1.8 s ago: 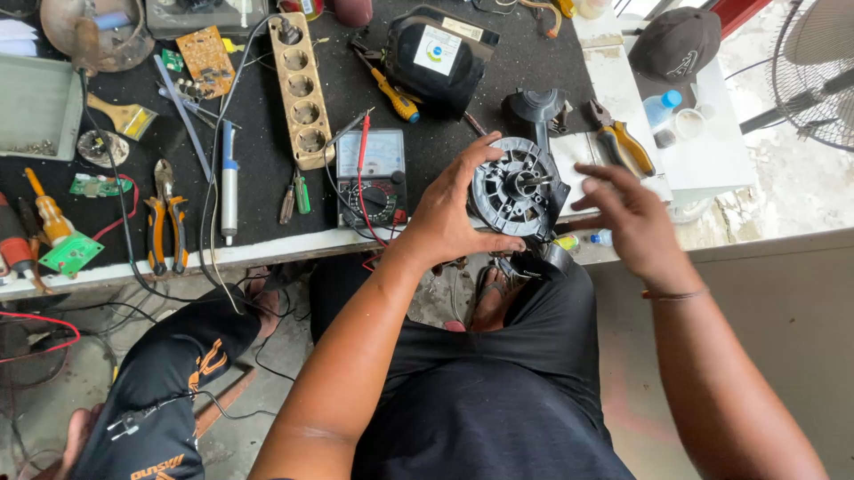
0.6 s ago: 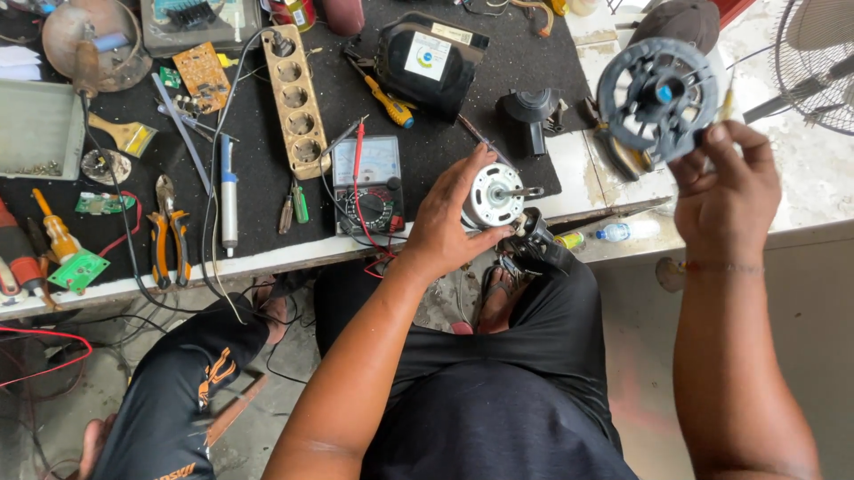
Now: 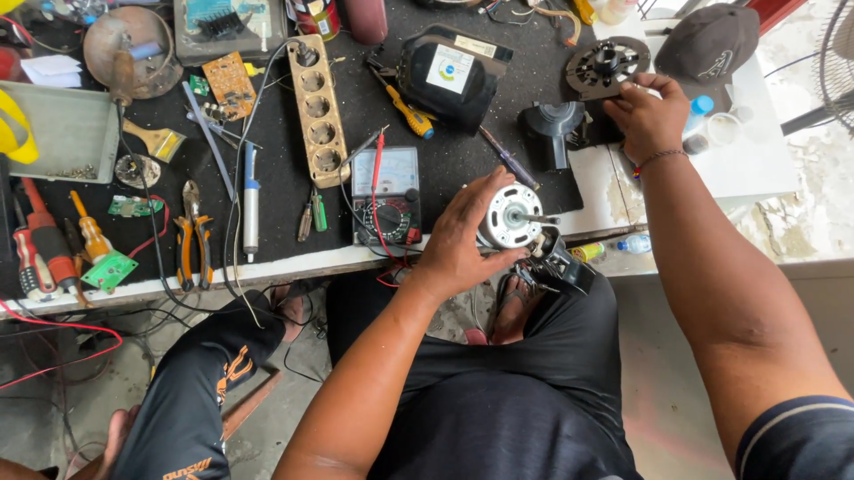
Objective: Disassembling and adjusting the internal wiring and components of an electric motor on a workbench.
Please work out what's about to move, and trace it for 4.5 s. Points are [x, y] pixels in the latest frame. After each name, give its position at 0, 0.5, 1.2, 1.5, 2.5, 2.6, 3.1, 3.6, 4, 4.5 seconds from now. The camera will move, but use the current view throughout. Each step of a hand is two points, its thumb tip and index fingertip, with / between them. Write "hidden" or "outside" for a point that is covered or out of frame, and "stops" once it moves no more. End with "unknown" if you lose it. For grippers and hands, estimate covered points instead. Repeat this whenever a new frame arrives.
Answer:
electric fan motor with black wiring housing: [520, 227] [521, 228] [523, 229] [522, 228] [510, 221] [511, 222] [503, 222] [508, 220] [515, 227] [518, 230]
round dark plastic motor cover plate: [607, 67] [598, 69] [595, 82] stops
clear and yellow tester screwdriver: [646, 91] [635, 90] [648, 68] [681, 147] [553, 204] [552, 204] [545, 198] [550, 200] [587, 200] [586, 213]
right hand: [625, 85]/[640, 83] [608, 86]/[615, 90] [659, 88]/[658, 75] [664, 171]/[665, 151] [515, 227]/[528, 210] [514, 227]/[528, 210] [512, 220]/[522, 205] [513, 221]/[527, 204] [539, 225]/[552, 193] [552, 209]/[555, 205]

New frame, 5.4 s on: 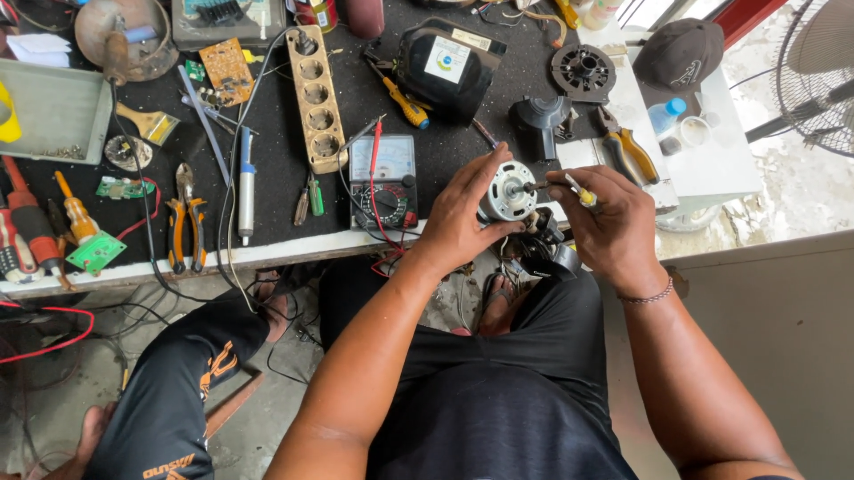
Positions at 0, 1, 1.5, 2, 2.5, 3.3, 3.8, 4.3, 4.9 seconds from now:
electric fan motor with black wiring housing: [515, 205] [519, 203] [520, 205] [521, 204] [521, 205] [520, 187] [510, 187] [512, 173] [538, 198]
clear and yellow tester screwdriver: [582, 192] [582, 193] [569, 176] [563, 178] [568, 180] [575, 208] [572, 188] [552, 149] [538, 146]
left hand: [521, 230]/[503, 147] [524, 227]/[502, 142] [524, 228]/[504, 140] [524, 225]/[504, 139] [523, 225]/[505, 138] [523, 204]/[500, 126] [505, 181]/[476, 120] [499, 171]/[463, 104] [518, 199]/[540, 164]
right hand: [552, 182]/[551, 175] [552, 184]/[552, 176] [555, 176]/[573, 181] [558, 184]/[561, 172] [556, 183]/[553, 167] [535, 224]/[548, 203] [534, 214]/[545, 203] [539, 187]/[564, 186] [520, 204]/[543, 172]

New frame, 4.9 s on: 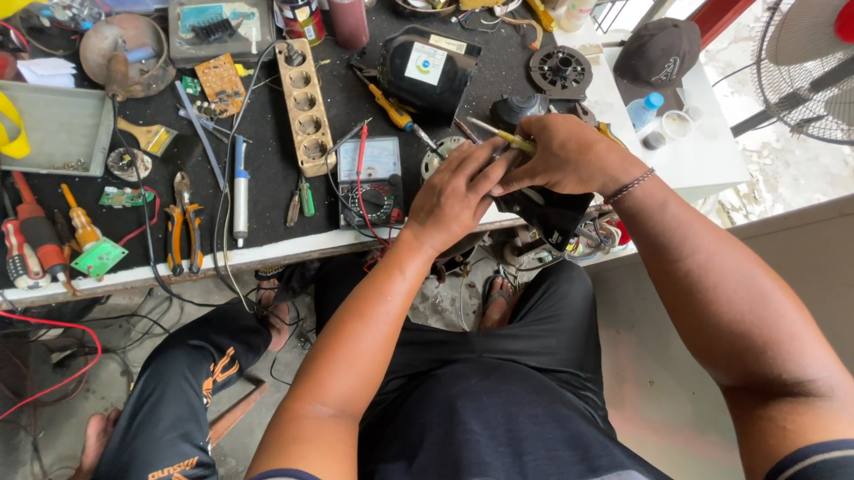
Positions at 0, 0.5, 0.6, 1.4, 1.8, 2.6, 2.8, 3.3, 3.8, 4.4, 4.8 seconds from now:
electric fan motor with black wiring housing: [514, 187] [497, 140] [503, 132] [478, 140] [471, 152] [445, 149] [446, 143] [442, 144] [447, 145] [447, 151] [445, 153]
clear and yellow tester screwdriver: [510, 137] [646, 117] [638, 124] [574, 187] [565, 209] [560, 154] [542, 131] [504, 126] [491, 127] [477, 138] [480, 138]
left hand: [496, 190]/[512, 153] [467, 155]/[462, 102] [474, 158]/[461, 97] [476, 167]/[453, 118] [482, 174]/[472, 122] [461, 161]/[441, 114] [458, 164]/[440, 112] [454, 159]/[439, 110] [458, 161]/[446, 115] [462, 172]/[439, 111] [461, 174]/[439, 112]
right hand: [496, 193]/[518, 162] [632, 119]/[608, 130] [612, 152]/[587, 152] [549, 204]/[539, 182] [540, 215]/[534, 201] [555, 155]/[564, 132] [534, 137]/[543, 116] [492, 134]/[499, 111] [483, 147]/[503, 104] [475, 155]/[490, 120] [475, 144]/[492, 127]

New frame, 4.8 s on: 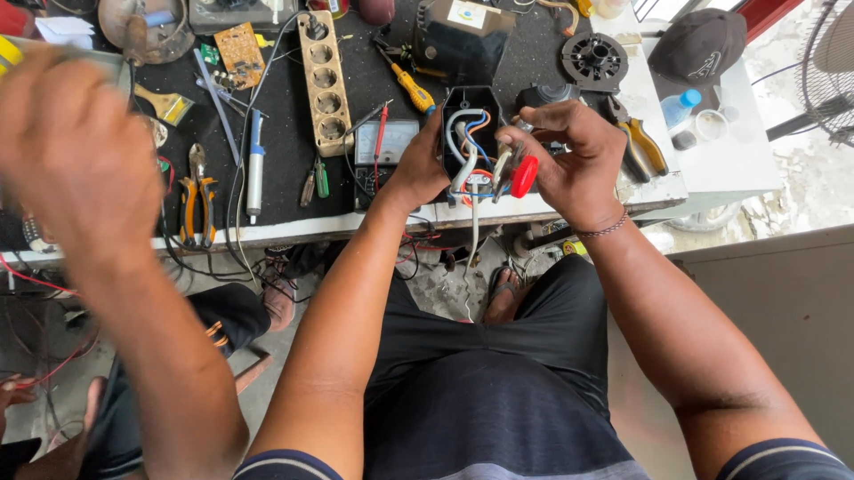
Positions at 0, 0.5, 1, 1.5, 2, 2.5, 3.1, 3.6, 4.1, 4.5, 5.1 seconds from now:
electric fan motor with black wiring housing: [470, 140] [468, 147] [466, 149] [471, 150] [471, 157] [469, 167] [475, 168] [469, 166] [455, 187] [450, 190] [482, 141]
clear and yellow tester screwdriver: [518, 129] [508, 130] [510, 139] [512, 130] [600, 85] [583, 126] [577, 134] [574, 109] stops
yellow screwdriver with blue cap: [412, 89] [412, 89] [412, 89] [412, 89] [412, 89] [412, 89] [412, 89] [412, 89] [406, 82] [423, 97] [587, 88]
left hand: [484, 163]/[466, 95] [479, 163]/[463, 95] [483, 167]/[463, 96] [485, 160]/[469, 95] [482, 157]/[465, 95] [484, 174]/[454, 102] [479, 169]/[455, 98] [484, 183]/[445, 101] [475, 191]/[449, 116] [462, 191]/[444, 120] [488, 169]/[469, 98]
right hand: [506, 134]/[526, 116] [498, 136]/[510, 125] [498, 145]/[507, 130] [529, 110]/[509, 90] [620, 49]/[642, 48] [582, 93]/[594, 90] [594, 104]/[606, 102] [445, 89]/[429, 77] [452, 102]/[423, 96] [454, 102]/[432, 107] [599, 87]/[599, 69]

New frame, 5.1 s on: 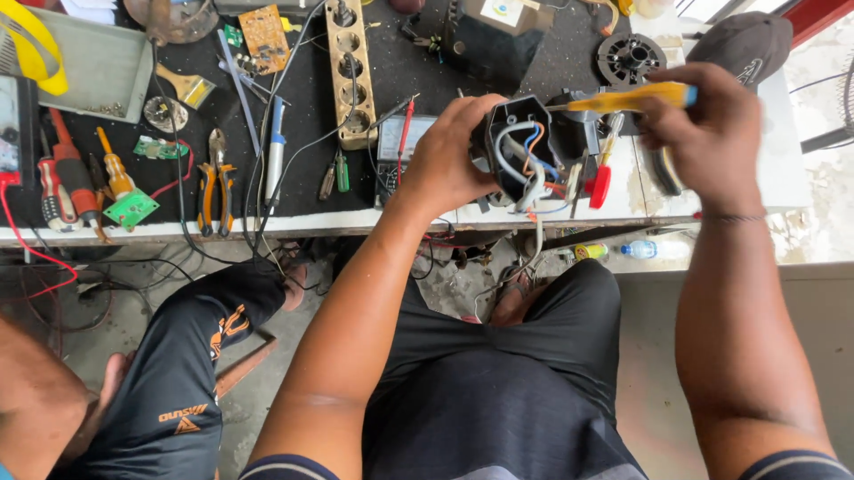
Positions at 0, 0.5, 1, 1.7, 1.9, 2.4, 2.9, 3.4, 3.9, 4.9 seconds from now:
yellow screwdriver with blue cap: [630, 99] [647, 140] [617, 108] [577, 105] [581, 104] [582, 126] [570, 129] [588, 123] [592, 130] [573, 129]
left hand: [522, 178]/[508, 104] [534, 160]/[519, 98] [528, 160]/[514, 99] [527, 162]/[511, 105] [527, 164]/[513, 106] [531, 178]/[512, 110] [532, 174]/[511, 102] [534, 168]/[511, 106] [532, 188]/[513, 113] [531, 180]/[513, 104]
right hand: [646, 100]/[648, 80] [672, 125]/[678, 113] [614, 97]/[625, 89] [594, 82]/[582, 54] [608, 66]/[566, 66] [602, 89]/[580, 113] [586, 95]/[563, 112] [600, 89]/[577, 50] [597, 92]/[586, 96] [591, 118]/[605, 110]

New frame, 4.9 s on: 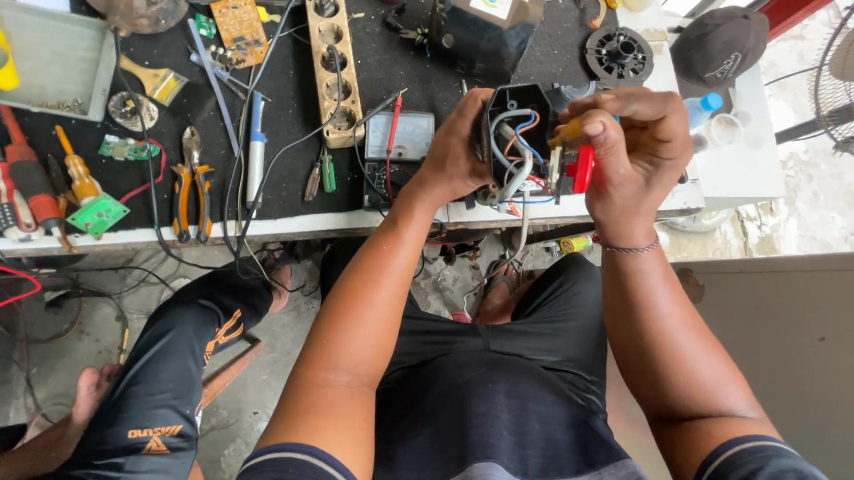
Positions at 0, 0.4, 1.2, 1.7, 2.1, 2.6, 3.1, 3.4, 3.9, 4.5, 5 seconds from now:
electric fan motor with black wiring housing: [515, 141] [513, 137] [509, 148] [517, 134] [517, 133] [515, 136] [519, 130] [523, 128] [527, 129] [518, 131] [489, 135]
yellow screwdriver with blue cap: [574, 129] [576, 135] [565, 143] [591, 124] [582, 128] [583, 119] [614, 123] [621, 120] hidden hidden [580, 198]
left hand: [527, 181]/[507, 102] [528, 169]/[510, 95] [526, 171]/[507, 107] [530, 161]/[507, 96] [529, 157]/[508, 100] [528, 161]/[506, 101] [532, 163]/[505, 96] [528, 162]/[497, 73] [507, 162]/[502, 76] [524, 155]/[510, 79] [499, 142]/[490, 113]
right hand: [596, 119]/[609, 111] [576, 132]/[596, 118] [576, 130]/[561, 103] [604, 90]/[592, 73] [595, 93]/[589, 89] [602, 85]/[596, 100] [658, 96]/[627, 91] [656, 87]/[625, 90] [503, 196]/[532, 158] [474, 211]/[519, 153] [581, 163]/[585, 144]

